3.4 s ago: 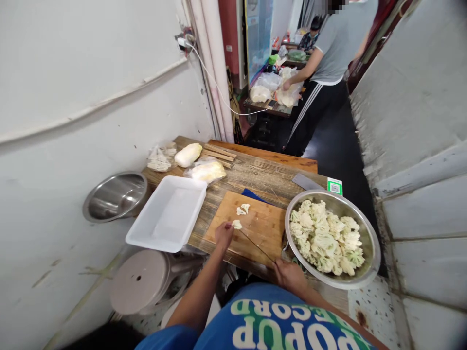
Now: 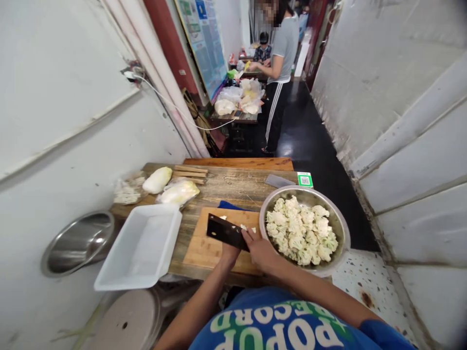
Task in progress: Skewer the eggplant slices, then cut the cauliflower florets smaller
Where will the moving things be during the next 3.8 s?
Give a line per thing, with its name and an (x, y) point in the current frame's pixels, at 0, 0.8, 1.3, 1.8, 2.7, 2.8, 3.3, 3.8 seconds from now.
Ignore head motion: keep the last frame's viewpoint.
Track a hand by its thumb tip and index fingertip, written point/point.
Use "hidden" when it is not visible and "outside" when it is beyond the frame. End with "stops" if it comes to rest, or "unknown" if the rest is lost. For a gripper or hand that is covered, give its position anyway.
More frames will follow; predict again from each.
dark-bladed cleaver: (228, 233) (229, 236) (232, 253) (235, 248) (234, 248) (234, 248) (236, 247) (238, 249)
large cauliflower floret: hidden (220, 247) (220, 249) (215, 239) (214, 241) (215, 240) stops
left hand: (244, 235)/(240, 232) (218, 244)/(220, 242) (217, 242)/(218, 246) (217, 242)/(214, 236) (216, 251)/(217, 243) (216, 250)/(218, 244) stops
right hand: (255, 249)/(244, 230) (243, 249)/(245, 248) (251, 267)/(247, 265) (254, 267)/(249, 263) (248, 261)/(248, 260) (248, 262)/(248, 260) (249, 258)/(249, 257) (249, 258)/(250, 258)

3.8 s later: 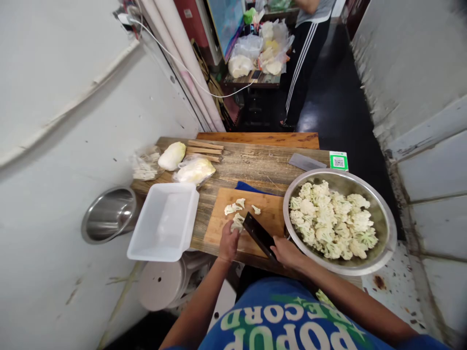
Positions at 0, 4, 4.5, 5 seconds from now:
dark-bladed cleaver: (260, 236) hidden (254, 235) (251, 234)
large cauliflower floret: (238, 223) (233, 227) (231, 227) (228, 228)
left hand: (239, 232)/(241, 229) (235, 232)/(232, 227) (233, 232)/(229, 227) (231, 231)/(226, 222)

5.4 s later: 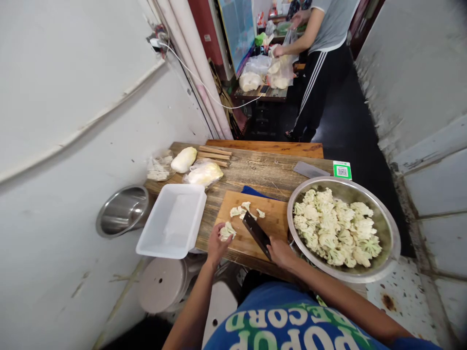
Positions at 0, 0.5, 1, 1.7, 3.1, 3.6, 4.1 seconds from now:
dark-bladed cleaver: (258, 234) (254, 238) (256, 239) (259, 239) (249, 238) (248, 239) (246, 241)
left hand: (232, 234)/(226, 226) (236, 235)/(231, 228) (236, 233)/(235, 228) unknown

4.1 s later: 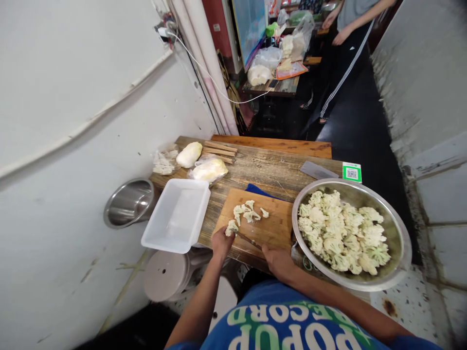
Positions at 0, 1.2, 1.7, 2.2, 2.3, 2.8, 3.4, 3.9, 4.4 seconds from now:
right hand: (269, 257)/(263, 250) (264, 248)/(262, 246) unknown

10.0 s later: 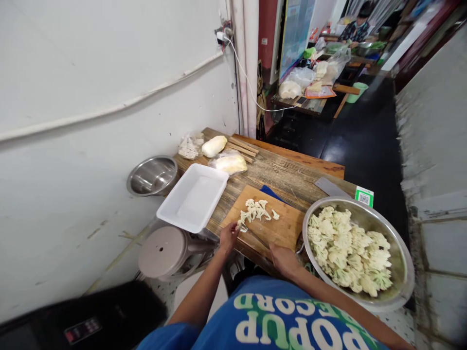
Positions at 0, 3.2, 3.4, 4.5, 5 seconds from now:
dark-bladed cleaver: (259, 239) (296, 230) (314, 234) (383, 273) (395, 277)
large cauliflower floret: (242, 226) (248, 215) (248, 216) hidden hidden
left hand: (239, 229)/(241, 224) (246, 220)/(246, 214) (247, 223)/(244, 212) (275, 215)/(257, 202) (275, 212)/(258, 202)
right hand: (275, 254)/(270, 251) (305, 244)/(302, 245) (320, 251)/(317, 251) (387, 291)/(378, 288) (398, 293)/(388, 294)

